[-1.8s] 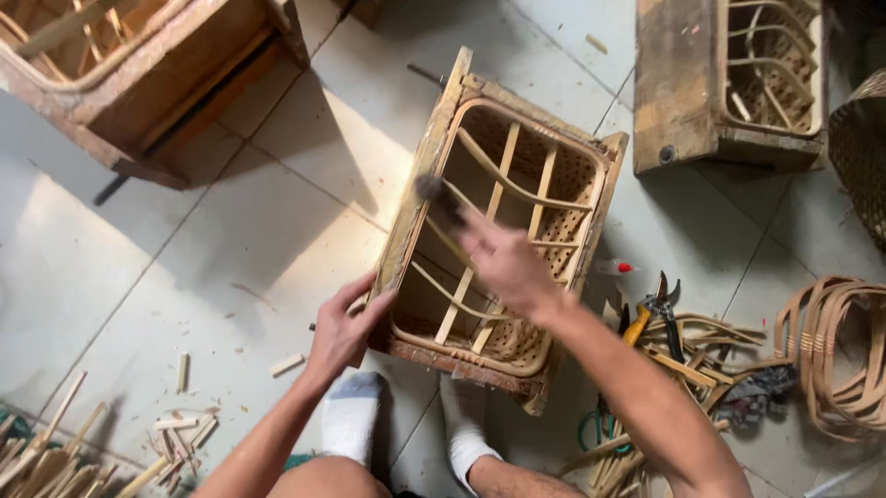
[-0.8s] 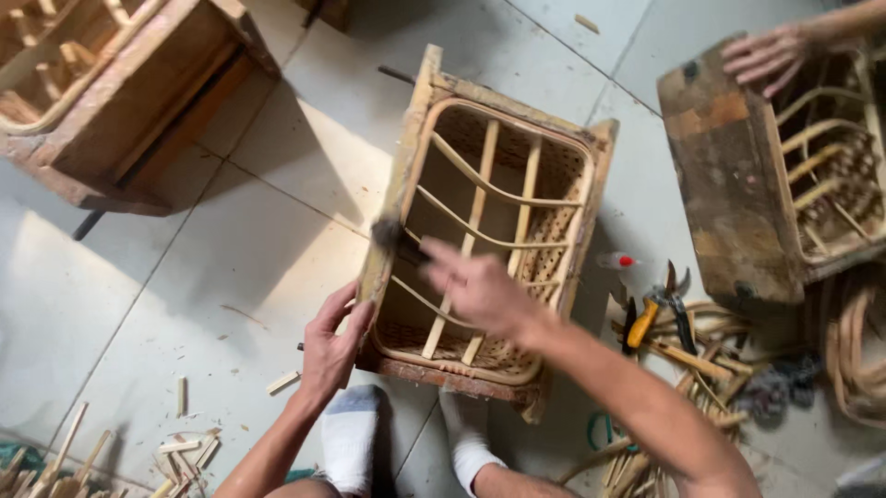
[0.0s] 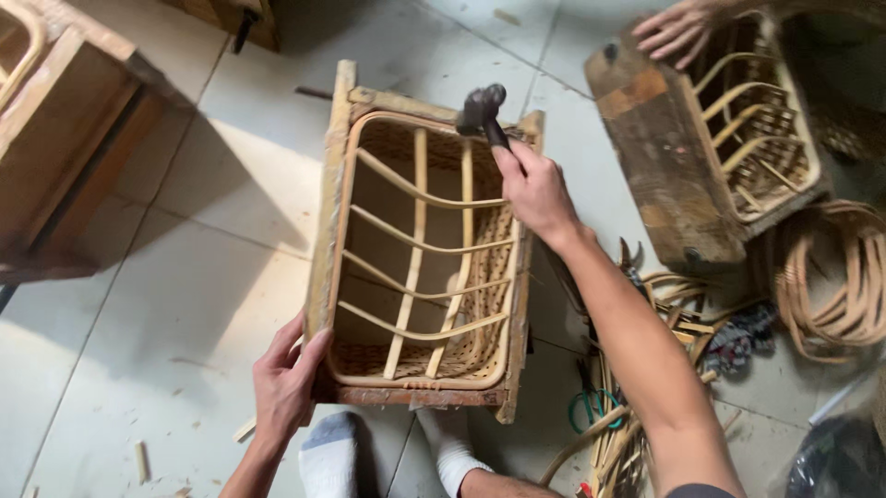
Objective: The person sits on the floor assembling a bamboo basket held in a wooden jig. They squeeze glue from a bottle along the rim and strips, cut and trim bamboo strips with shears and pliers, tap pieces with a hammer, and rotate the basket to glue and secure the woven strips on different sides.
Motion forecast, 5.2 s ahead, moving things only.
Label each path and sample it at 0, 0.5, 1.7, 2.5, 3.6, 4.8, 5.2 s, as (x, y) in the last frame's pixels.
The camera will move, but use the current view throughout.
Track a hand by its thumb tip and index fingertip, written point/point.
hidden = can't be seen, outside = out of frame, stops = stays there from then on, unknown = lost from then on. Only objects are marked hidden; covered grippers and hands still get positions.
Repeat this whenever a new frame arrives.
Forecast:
dark hammer: (494, 131) (565, 149) (573, 250) (547, 364) (461, 420) (541, 411) (542, 346)
left hand: (322, 337)/(313, 307) (315, 344)/(304, 316) (381, 410)/(372, 369) (387, 406)/(379, 368) (319, 368)/(307, 334) (381, 409)/(367, 374) (381, 402)/(367, 388)
right hand: (503, 142)/(498, 139) (559, 167)/(548, 164) (561, 272)/(553, 271) (551, 387)/(549, 367) (488, 436)/(480, 399) (532, 426)/(529, 412) (534, 354)/(534, 337)

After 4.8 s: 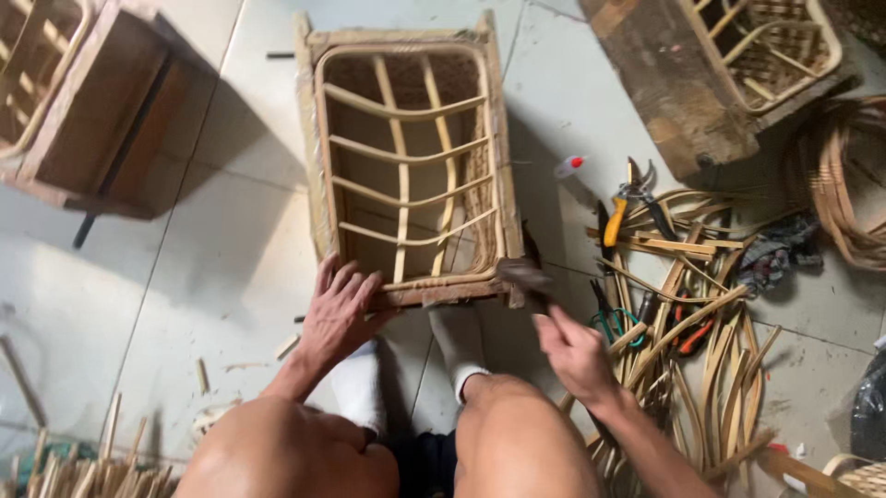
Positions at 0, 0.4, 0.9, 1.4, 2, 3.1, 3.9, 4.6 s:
bamboo basket in wooden jig: (408, 166) (407, 168) (409, 168) (409, 168) (409, 168) (411, 187) (416, 183) (405, 181)
dark hammer: (534, 293) (529, 226) (549, 333) (520, 325) stops
left hand: (389, 310)/(372, 275) (390, 306)/(375, 290) (370, 300)/(347, 264) (285, 309)/(276, 293) (288, 272)/(285, 259) (415, 71)/(440, 37) (342, 57)/(356, 43) (315, 140)/(314, 129)
right hand: (535, 323)/(533, 312) (531, 252)/(534, 240) (545, 330)/(551, 331) (530, 286)/(538, 262) (526, 249)/(538, 222) (430, 88)/(435, 92) (380, 86)/(396, 102) (527, 280)/(535, 242)

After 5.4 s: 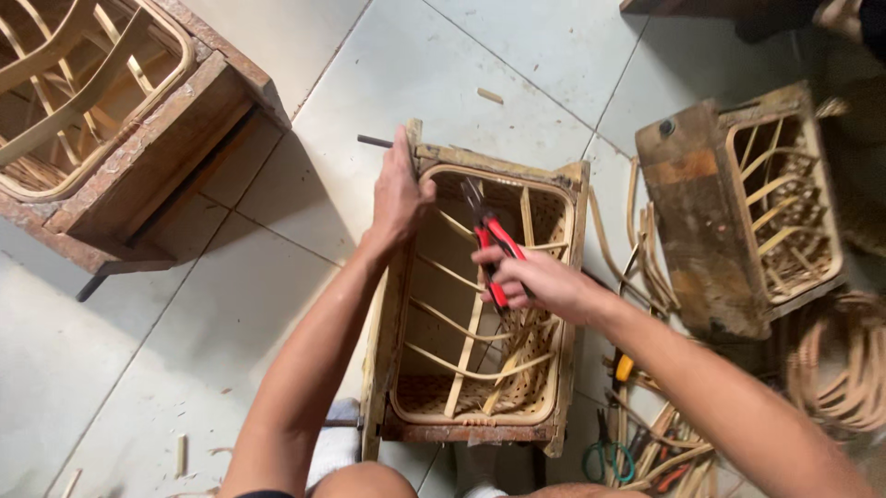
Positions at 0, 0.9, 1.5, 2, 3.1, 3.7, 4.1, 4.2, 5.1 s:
red-handled pliers: (490, 238) (488, 227) (489, 229) (478, 223) (569, 278) (574, 247) (577, 251) (584, 251) (563, 447)
left hand: (428, 180)/(394, 120) (435, 186)/(400, 125) (428, 200)/(404, 153) (418, 236)/(396, 191) (394, 247)/(382, 219) (442, 147)/(429, 157) (442, 142)/(435, 141) (437, 139)/(433, 128) (449, 180)/(429, 168)
right hand: (499, 275)/(477, 259) (496, 257)/(477, 246) (501, 272)/(482, 255) (495, 261)/(478, 248) (564, 318)/(541, 282) (576, 271)/(556, 267) (579, 274)/(555, 270) (588, 275)/(559, 268) (524, 463)/(554, 437)

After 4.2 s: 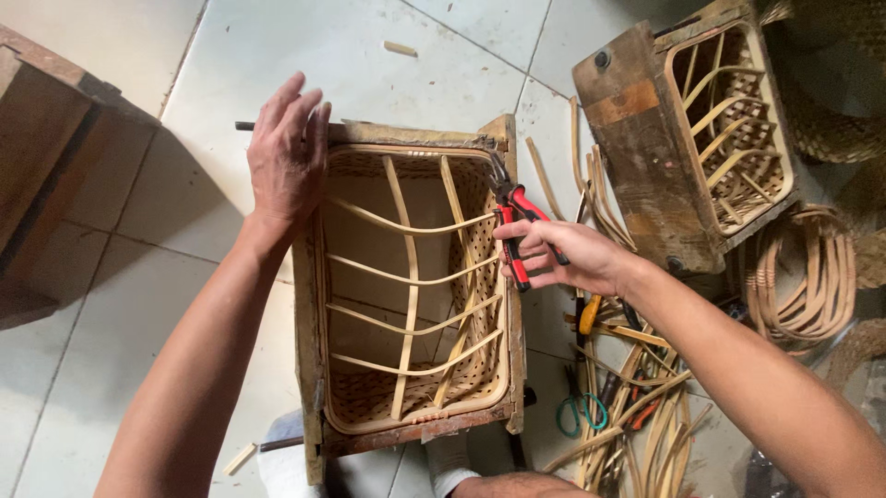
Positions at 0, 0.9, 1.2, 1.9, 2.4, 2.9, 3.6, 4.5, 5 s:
bamboo basket in wooden jig: (413, 288) (399, 286) (363, 270) (372, 293) (382, 287) (379, 303) (370, 306) (356, 296) (367, 293)
dark hammer: (506, 437) (506, 437) (506, 437) (506, 437) (506, 437) (506, 437) (506, 437) (506, 437) (515, 417)
red-handled pliers: (512, 214) (534, 413) (521, 342) (443, 240) (359, 268) (358, 303) (499, 241) (562, 399) (542, 376)
left hand: (323, 111)/(317, 98) (357, 155)/(332, 144) (251, 159)/(220, 165) (221, 345)/(205, 358) (260, 187)/(265, 181) (254, 207)/(250, 200) (262, 220)/(255, 208) (308, 440)/(324, 406) (304, 456)/(342, 415)
right hand: (523, 238)/(496, 233) (493, 431)/(521, 400) (504, 357)/(516, 350) (447, 286)/(429, 256) (374, 295)/(360, 273) (376, 330)/(360, 306) (507, 261)/(484, 247) (551, 410)/(568, 418) (498, 423)/(519, 402)

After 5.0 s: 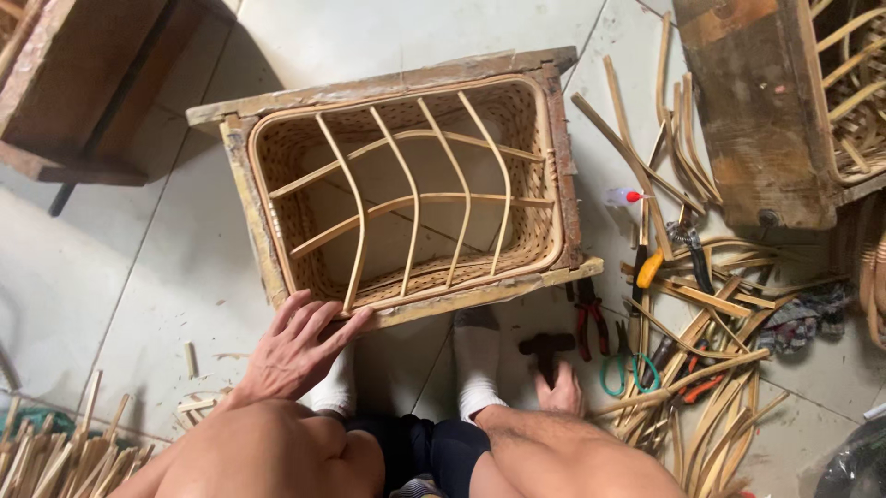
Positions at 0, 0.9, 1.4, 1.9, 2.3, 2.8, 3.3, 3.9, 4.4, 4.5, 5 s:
bamboo basket in wooden jig: (404, 191) (413, 192) (404, 191) (430, 202) (429, 200) (401, 190) (417, 182) (413, 189) (415, 197) (415, 197) (395, 203)
dark hammer: (548, 360) (431, 323) (451, 144) (359, 77) (357, 58) (332, 78) (293, 86) (274, 222) (569, 343) (545, 363) (525, 348)
left hand: (328, 340)/(366, 305) (340, 337)/(368, 299) (293, 167)/(252, 102) (308, 109)/(309, 101) (313, 104)/(310, 100) (299, 140)/(220, 83) (331, 244)/(260, 190) (326, 247)/(263, 186) (282, 185)/(244, 132) (293, 151)/(274, 80) (300, 112)/(281, 110)
right hand: (531, 369)/(557, 353) (466, 345)/(444, 304) (462, 178)/(459, 172) (368, 95)/(368, 80) (365, 87)/(367, 73) (340, 100)/(339, 88) (305, 110)/(298, 95) (302, 236)/(284, 201) (523, 368)/(525, 344) (506, 398)/(505, 373) (558, 346)/(574, 334)

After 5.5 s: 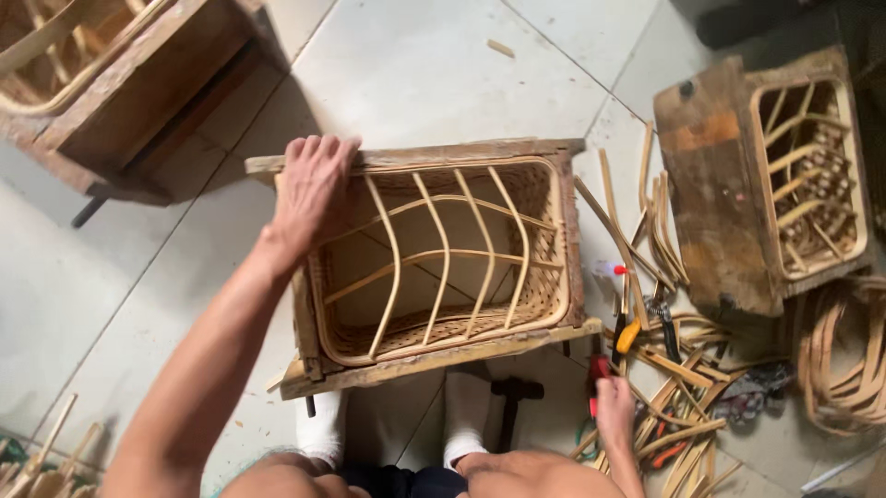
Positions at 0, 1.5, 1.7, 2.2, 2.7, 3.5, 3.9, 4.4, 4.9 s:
red-handled pliers: (598, 371) (433, 216) (430, 215) (475, 213) (473, 222) (460, 212) (525, 200) (641, 269) (584, 387)
left hand: (339, 172)/(352, 140) (377, 153)/(375, 170) (376, 154)/(376, 170) (424, 114)/(403, 140) (407, 139)/(400, 133) (360, 154)/(368, 144) (360, 154)/(363, 149) (337, 181)/(340, 128) (308, 272)/(289, 234)
right hand: (598, 375)/(601, 371) (452, 235)/(453, 247) (449, 239)/(447, 251) (500, 238)/(482, 245) (487, 251)/(472, 257) (465, 231)/(463, 254) (529, 209)/(523, 239) (615, 296)/(597, 287) (562, 388)/(564, 386)

